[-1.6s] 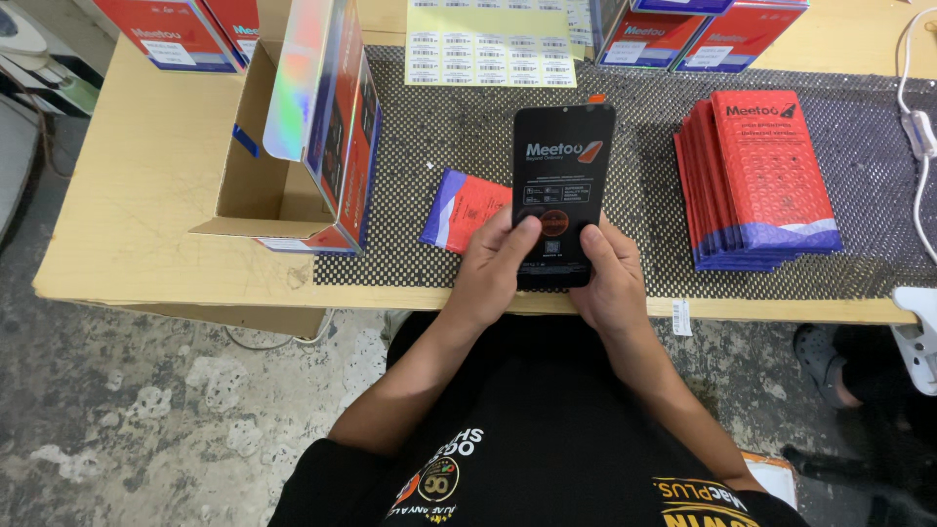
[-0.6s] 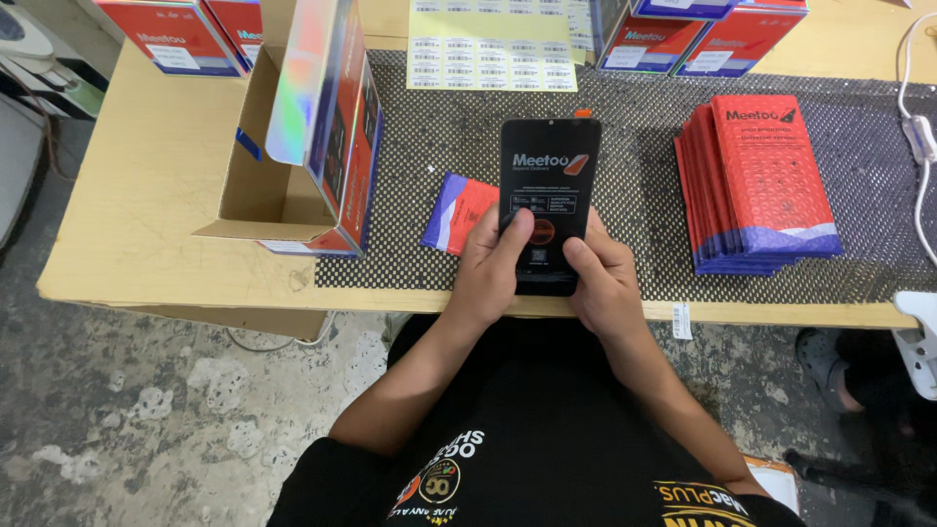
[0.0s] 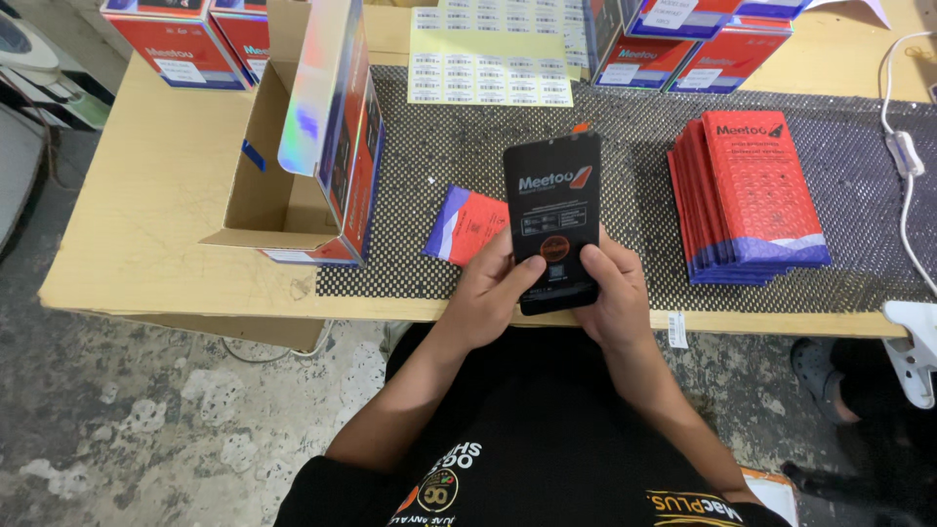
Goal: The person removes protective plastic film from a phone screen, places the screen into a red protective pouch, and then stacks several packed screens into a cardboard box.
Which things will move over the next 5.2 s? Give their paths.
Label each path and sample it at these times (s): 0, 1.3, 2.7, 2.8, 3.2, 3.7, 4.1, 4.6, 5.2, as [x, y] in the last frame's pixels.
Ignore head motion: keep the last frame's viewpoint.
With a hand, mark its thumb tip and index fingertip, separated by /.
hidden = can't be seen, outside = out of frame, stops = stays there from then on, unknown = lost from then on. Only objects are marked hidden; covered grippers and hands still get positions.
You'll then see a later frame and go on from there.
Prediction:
phone screen: [555, 222] [583, 250] [578, 241] [583, 248] [554, 199] [598, 177] [554, 171] [526, 177] [544, 200]
left hand: [540, 260]/[550, 210] [545, 281]/[571, 249] [545, 269]/[563, 255] [548, 272]/[572, 250] [526, 230]/[546, 201] [564, 242]/[535, 164] [558, 243]/[567, 192] [519, 255]/[536, 191] [528, 310]/[554, 222]
right hand: [584, 250]/[561, 240] [606, 188]/[587, 170] [652, 175]/[611, 172] [689, 138]/[617, 193] [585, 293]/[566, 243] [585, 257]/[586, 219] [532, 273]/[567, 203] [544, 321]/[553, 262] [707, 347]/[700, 367]

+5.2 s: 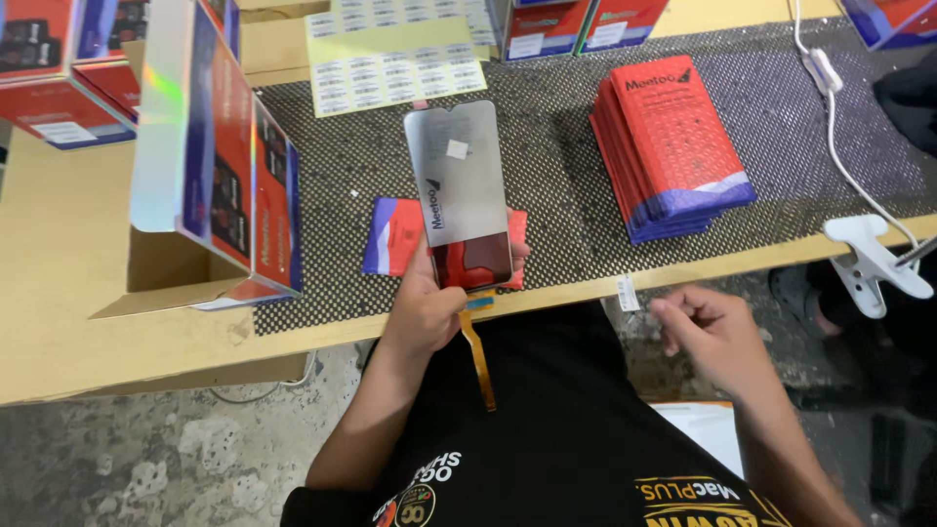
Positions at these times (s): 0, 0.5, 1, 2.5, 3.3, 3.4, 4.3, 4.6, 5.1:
white barcode sticker: [627, 293] [628, 295] [665, 319] [451, 223] [436, 226] [438, 225] [448, 214] [456, 213] [469, 208]
left hand: [470, 308]/[476, 214] [475, 309]/[480, 211] [474, 310]/[475, 209] [466, 297]/[468, 217] [464, 305]/[465, 224] [464, 300]/[461, 219] [470, 300]/[457, 218] [472, 297]/[468, 220] [483, 282]/[473, 214]
right hand: [659, 304]/[656, 325] [635, 300]/[624, 302] [673, 320]/[663, 336] [446, 218]/[478, 218] [465, 206]/[514, 152] [456, 201]/[499, 108] [525, 363]/[528, 353] [538, 358]/[525, 331] [523, 326]/[507, 268]

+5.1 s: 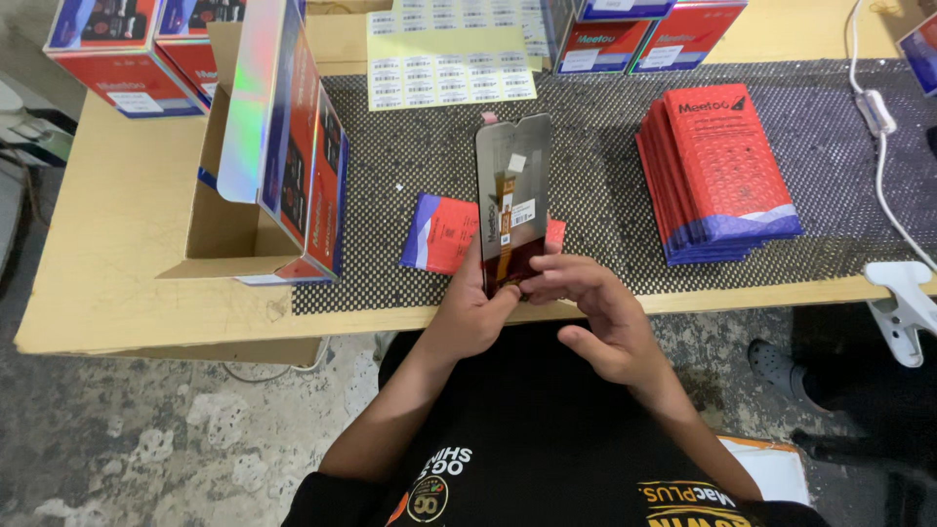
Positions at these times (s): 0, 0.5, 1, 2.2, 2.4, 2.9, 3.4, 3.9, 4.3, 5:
phone screen: [514, 201] [605, 185] [645, 204] [655, 206] [668, 202] hidden hidden hidden hidden hidden
red bubble pouch: [452, 236] [452, 236] [512, 245] [593, 235] [629, 232] [698, 231] [766, 159] [782, 142] [750, 158] hidden
left hand: [522, 288]/[521, 220] [553, 277]/[565, 191] [537, 299]/[513, 191] [587, 295]/[582, 176] [618, 294]/[605, 174] [674, 296]/[665, 165] [694, 223]/[685, 112] [738, 219]/[718, 135] [752, 212]/[664, 157] [743, 222]/[664, 169]
right hand: [562, 335]/[550, 276] [578, 248]/[582, 213] [639, 241]/[653, 216] [633, 263]/[616, 240] [646, 267]/[642, 224] [684, 276]/[731, 205] [741, 251]/[772, 211] [791, 167]/[823, 143] [750, 183]/[741, 174] [762, 180]/[736, 180]

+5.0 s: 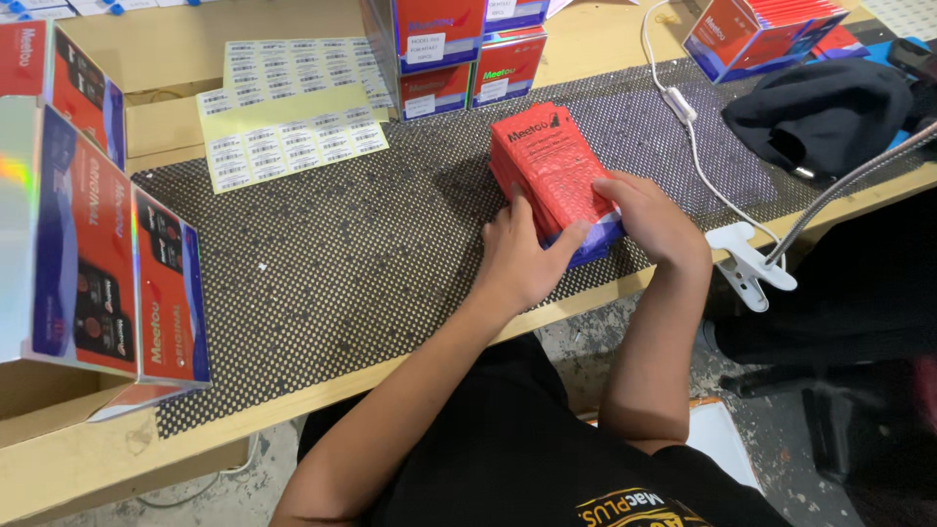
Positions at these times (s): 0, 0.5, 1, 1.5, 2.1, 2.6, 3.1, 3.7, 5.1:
stack of red pouches: [553, 181] [540, 167] [379, 218] [385, 233] [381, 221] [387, 227] stops
left hand: [583, 228]/[514, 190] [562, 245]/[495, 160] [386, 315]/[301, 217] [389, 324]/[305, 230] [386, 319]/[313, 241] [384, 317]/[318, 237] [382, 317]/[321, 232] stops
right hand: [598, 183]/[581, 185] [569, 196]/[552, 152] [423, 282]/[414, 200] [424, 302]/[403, 244] [425, 298]/[409, 252] [425, 298]/[404, 254] [418, 300]/[402, 248] [423, 301]/[401, 260] [417, 314]/[392, 260]

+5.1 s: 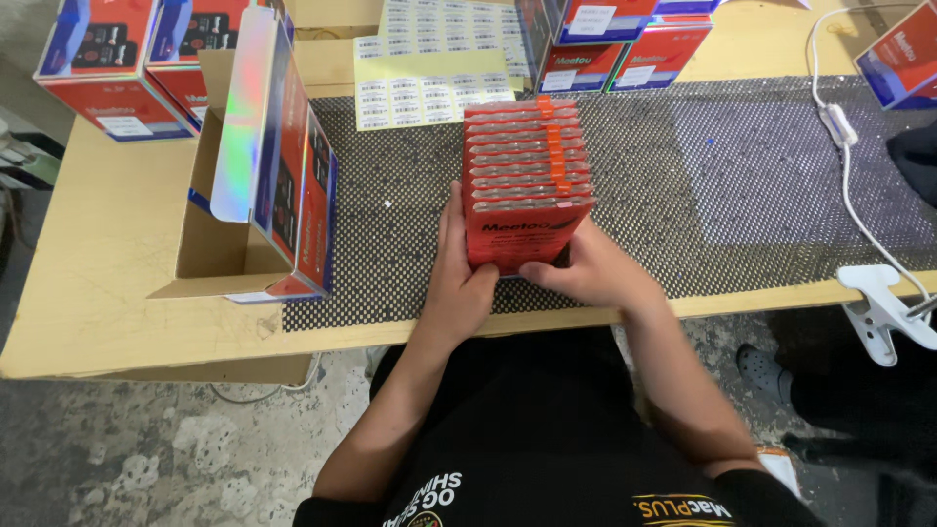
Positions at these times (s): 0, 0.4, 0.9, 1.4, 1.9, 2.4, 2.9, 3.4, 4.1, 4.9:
stack of red pouches: [526, 186] [532, 181] [534, 177] [565, 163] [695, 172] [790, 232] [639, 83] [547, 101] [512, 166] [439, 216]
open red and blue cardboard box: [256, 202] [256, 202] [256, 202] [269, 189] [392, 174] [459, 170] [442, 176] [433, 188] [483, 184] [461, 201]
left hand: [484, 271]/[455, 181] [493, 265]/[458, 178] [317, 412]/[325, 408] [205, 265]/[172, 253] [491, 208]/[485, 201] [568, 228]/[568, 202] [343, 207]/[286, 166] [366, 206]/[342, 147] [449, 226]/[418, 149] [357, 239]/[372, 224]
right hand: [524, 273]/[511, 216] [523, 271]/[511, 209] [542, 244]/[537, 190] [564, 229]/[563, 182] [677, 249]/[658, 167] [901, 301]/[889, 197] [654, 154]/[638, 69] [547, 209]/[531, 119] [558, 265]/[545, 129] [468, 301]/[470, 163]

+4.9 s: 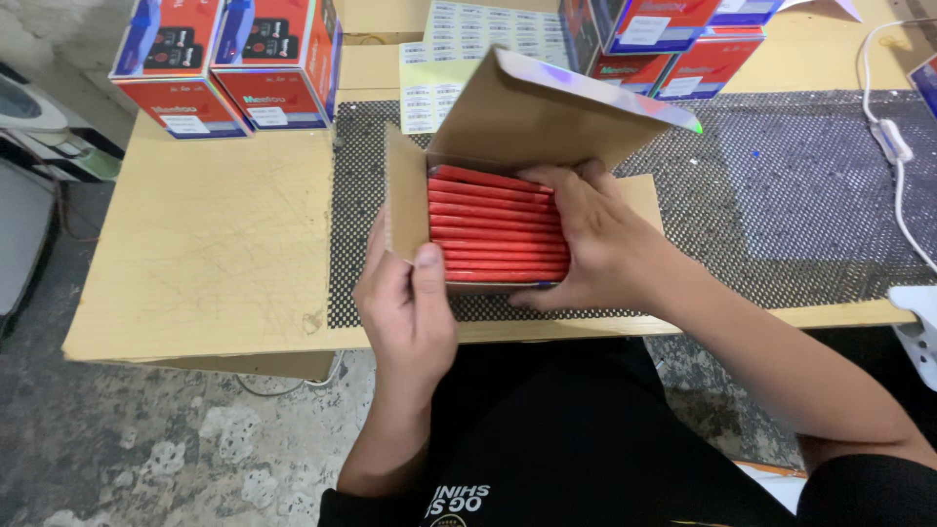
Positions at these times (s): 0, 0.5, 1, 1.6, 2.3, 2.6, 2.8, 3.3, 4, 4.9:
left hand: [424, 248]/[433, 233] [375, 253]/[394, 290] [398, 241]/[413, 274] [418, 245]/[432, 236] [417, 245]/[433, 229] [417, 246]/[432, 227] [415, 247]/[430, 227] [416, 248]/[426, 221] [417, 248]/[429, 223] [400, 211]/[394, 181]
right hand: [515, 310]/[527, 176] [512, 295]/[497, 165] [510, 276]/[505, 181] [522, 258]/[511, 238] [520, 264]/[514, 250] [519, 263]/[512, 251] [518, 264]/[512, 251] [504, 278]/[529, 236] [490, 287]/[531, 237] [619, 176]/[597, 148]

